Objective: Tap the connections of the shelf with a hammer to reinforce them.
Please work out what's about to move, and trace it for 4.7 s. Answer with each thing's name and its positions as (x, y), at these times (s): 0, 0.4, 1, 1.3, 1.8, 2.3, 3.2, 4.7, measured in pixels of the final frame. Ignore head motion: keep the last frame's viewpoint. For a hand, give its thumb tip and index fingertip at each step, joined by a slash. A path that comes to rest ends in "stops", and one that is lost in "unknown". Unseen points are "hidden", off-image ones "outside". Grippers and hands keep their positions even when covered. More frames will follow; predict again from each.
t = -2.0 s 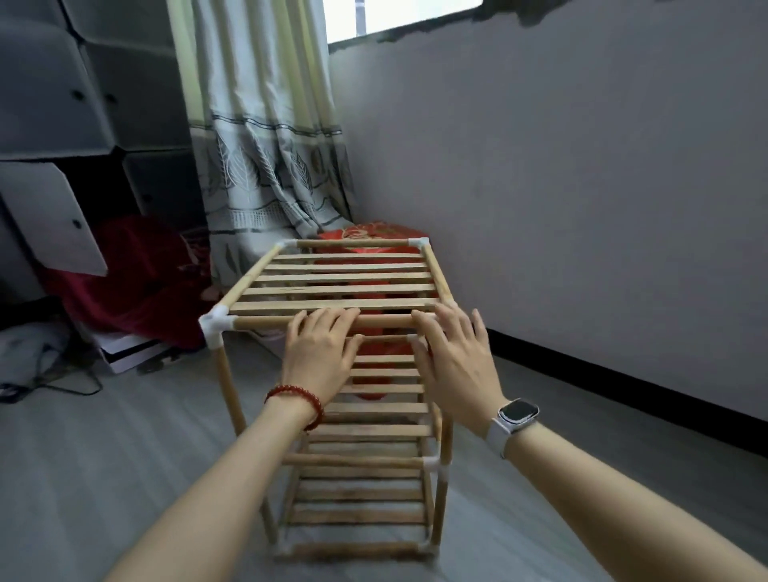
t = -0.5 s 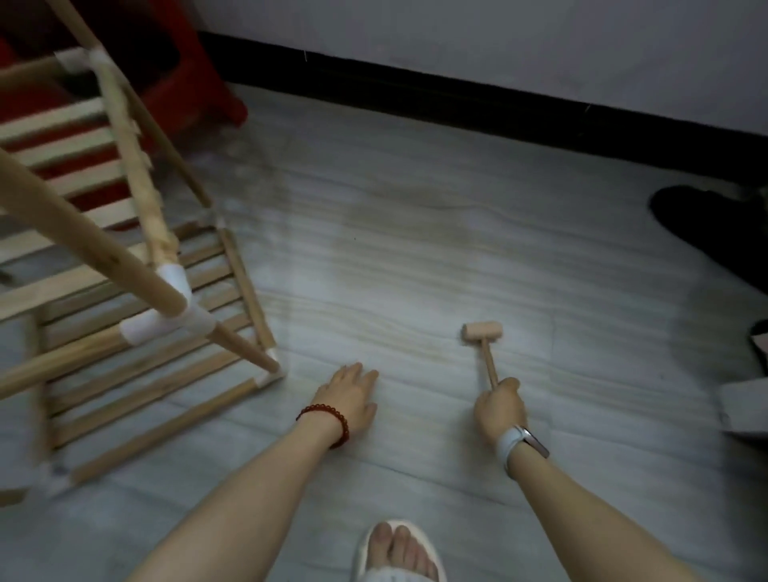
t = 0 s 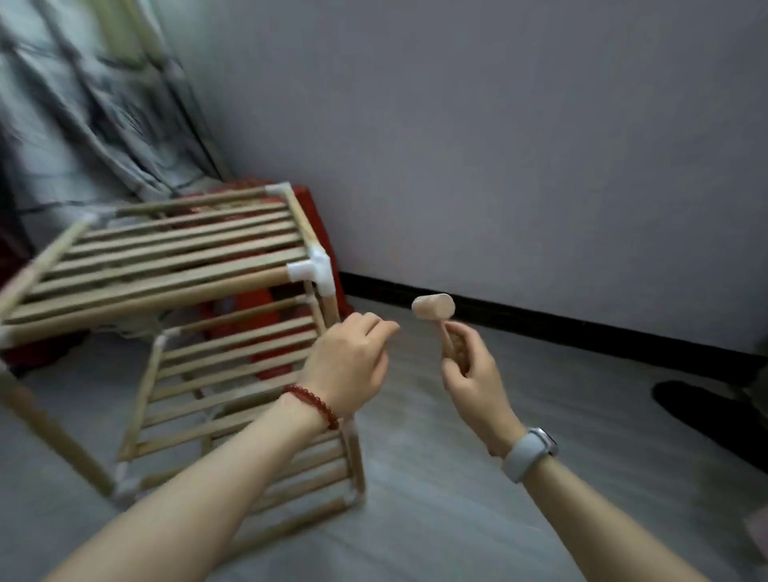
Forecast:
wooden slatted shelf rack: (210, 354) (172, 357) (148, 350) (150, 349) (144, 348) (148, 347) (95, 401) (127, 414)
small wooden mallet: (439, 322) (335, 218) (289, 90) (305, 135) (281, 217) (315, 201) (93, 330) (214, 289)
left hand: (383, 344)/(394, 328) (250, 263)/(247, 265) (245, 258)/(240, 273) (244, 259)/(242, 269) (242, 263)/(241, 271) (237, 262)/(236, 239) outside/(78, 296) outside/(101, 344)
right hand: (441, 358)/(435, 329) (308, 221)/(328, 225) (262, 74)/(284, 84) (281, 107)/(306, 115) (268, 182)/(285, 184) (296, 191)/(320, 199) (86, 334)/(79, 313) (181, 269)/(203, 271)

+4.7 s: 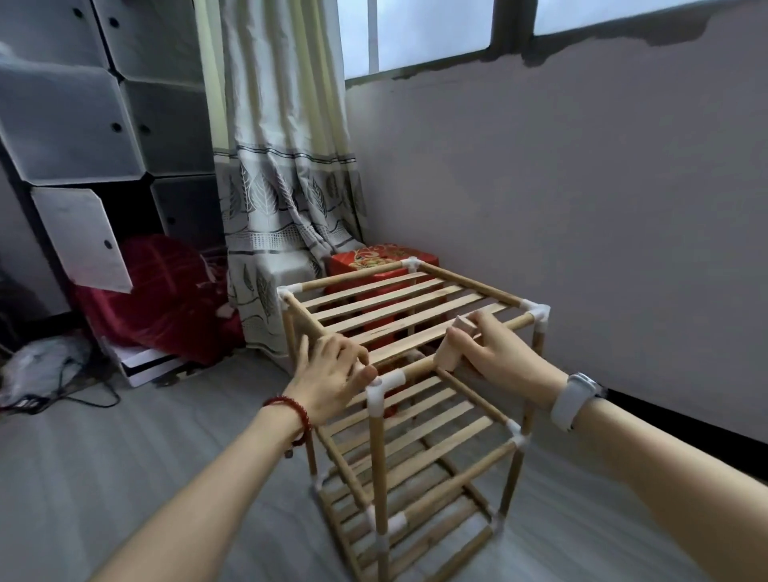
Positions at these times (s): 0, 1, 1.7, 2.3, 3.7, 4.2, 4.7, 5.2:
wooden slatted shelf rack: (410, 408) (505, 414) (500, 411) (501, 412) (548, 396) (539, 398) (537, 396) (535, 402)
small wooden mallet: (458, 341) (761, 283) outside (677, 336) outside (718, 353) outside (704, 349)
left hand: (372, 361)/(372, 362) (640, 370)/(618, 361) (632, 373)/(607, 366) (614, 372)/(603, 361) (677, 373)/(664, 347) (657, 381)/(642, 344) (649, 377)/(629, 348) (641, 381)/(622, 347)
right hand: (443, 325)/(451, 328) (747, 257)/outside (760, 248)/(765, 263) (654, 325)/(675, 337) outside (690, 339)/(710, 346) outside (675, 341)/(698, 350)

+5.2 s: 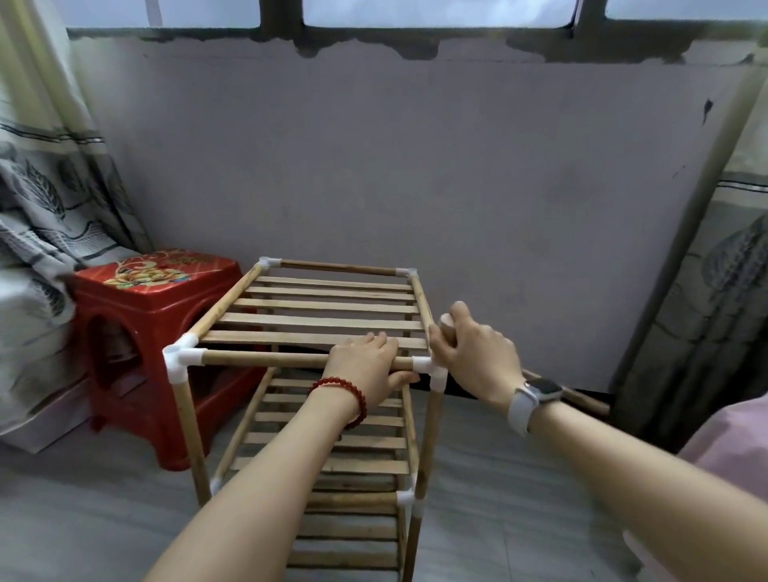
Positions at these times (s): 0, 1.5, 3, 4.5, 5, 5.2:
wooden slatted shelf rack: (324, 414) (310, 425) (309, 431) (293, 440) (322, 429) (356, 418)
small wooden mallet: (449, 329) (465, 267) (344, 312) (264, 337) (418, 321) (501, 348)
left hand: (412, 366)/(397, 335) (430, 377)/(416, 363) (249, 355)/(234, 309) (181, 425)/(185, 433) (284, 359)/(281, 354) (375, 355)/(372, 358)
right hand: (429, 325)/(445, 330) (444, 241)/(468, 254) (317, 304)/(332, 307) (248, 308)/(270, 313) (427, 293)/(423, 309) (515, 320)/(506, 339)

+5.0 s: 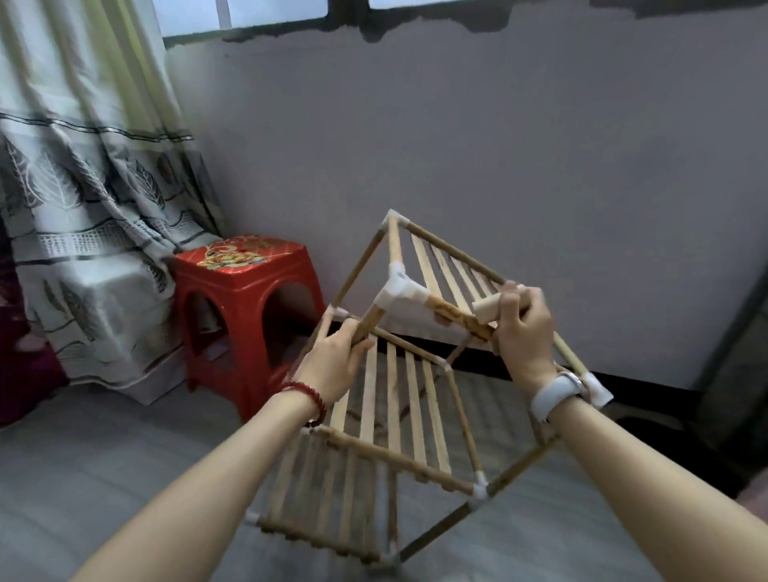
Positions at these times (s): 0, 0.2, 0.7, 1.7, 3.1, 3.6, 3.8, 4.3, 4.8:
wooden slatted shelf rack: (402, 402) (433, 396) (434, 413) (399, 438) (407, 424) (403, 410) (403, 406) stops
small wooden mallet: (496, 306) (583, 337) (615, 496) (548, 394) (538, 349) (522, 274) (511, 313) (514, 283) (461, 335)
left hand: (367, 337)/(364, 332) (451, 338)/(448, 340) (535, 422)/(531, 410) (393, 429)/(375, 444) (435, 367)/(418, 343) (432, 359)/(410, 327) (432, 359)/(411, 327) (432, 360)/(414, 328) (410, 362)/(405, 354)
right hand: (507, 279)/(502, 295) (600, 309)/(589, 328) (628, 452)/(610, 468) (528, 388)/(546, 396) (523, 344)/(538, 354) (514, 272)/(525, 276) (504, 307)/(512, 312) (504, 283)/(514, 289) (445, 334)/(458, 338)

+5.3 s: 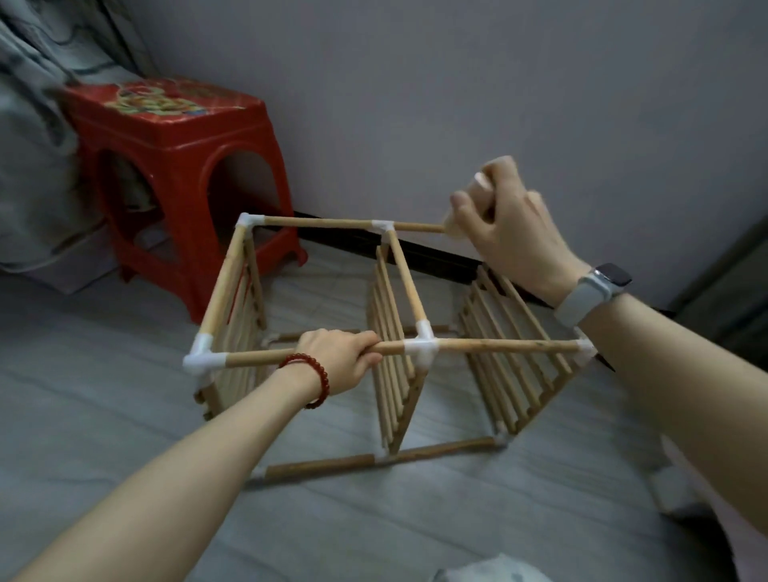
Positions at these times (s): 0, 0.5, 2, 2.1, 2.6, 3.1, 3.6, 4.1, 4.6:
wooden slatted shelf rack: (394, 336) (395, 333) (402, 331) (400, 335) (400, 338) (396, 302) stops
small wooden mallet: (475, 199) (460, 282) (489, 244) (451, 327) (447, 323) (410, 226) (386, 228) (380, 241) (397, 240)
left hand: (381, 345)/(378, 342) (391, 345)/(387, 341) (393, 350)/(388, 345) (391, 353)/(388, 347) (395, 358)/(394, 349) (383, 210)/(395, 218) (369, 204)/(378, 219) (362, 221)/(372, 237) (379, 206)/(398, 230)
right hand: (460, 182)/(480, 178) (450, 260)/(465, 268) (465, 243)/(476, 251) (431, 317)/(440, 320) (427, 315)/(439, 320) (409, 207)/(403, 197) (405, 245)/(406, 234) (397, 241)/(395, 251) (404, 241)/(399, 205)

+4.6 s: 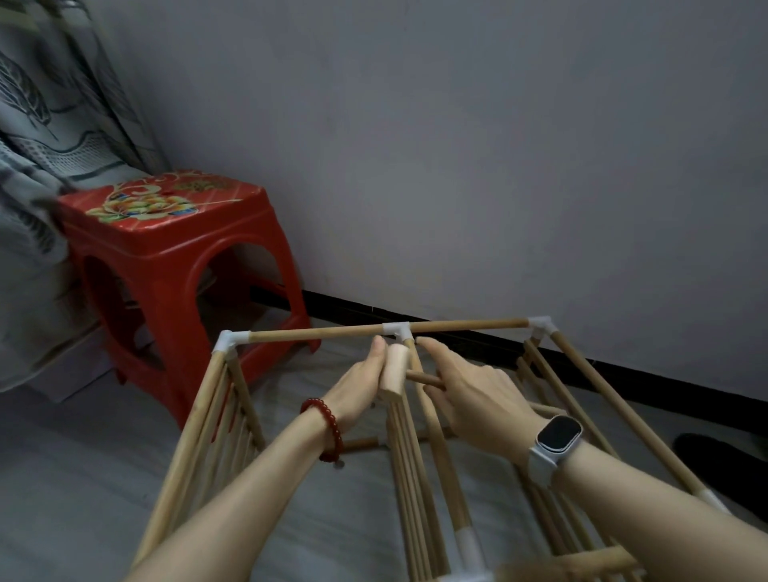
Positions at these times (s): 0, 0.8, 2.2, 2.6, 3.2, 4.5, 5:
wooden slatted shelf rack: (414, 462) (412, 468) (423, 567) outside (469, 557) (428, 556) (462, 560)
small wooden mallet: (410, 374) (417, 310) (451, 406) outside outside outside outside
left hand: (383, 332)/(412, 352) (372, 360)/(366, 355) (384, 478)/(381, 447) outside outside outside outside
right hand: (420, 378)/(410, 327) (400, 299)/(423, 302) (429, 383)/(451, 389) outside (590, 578)/outside outside outside

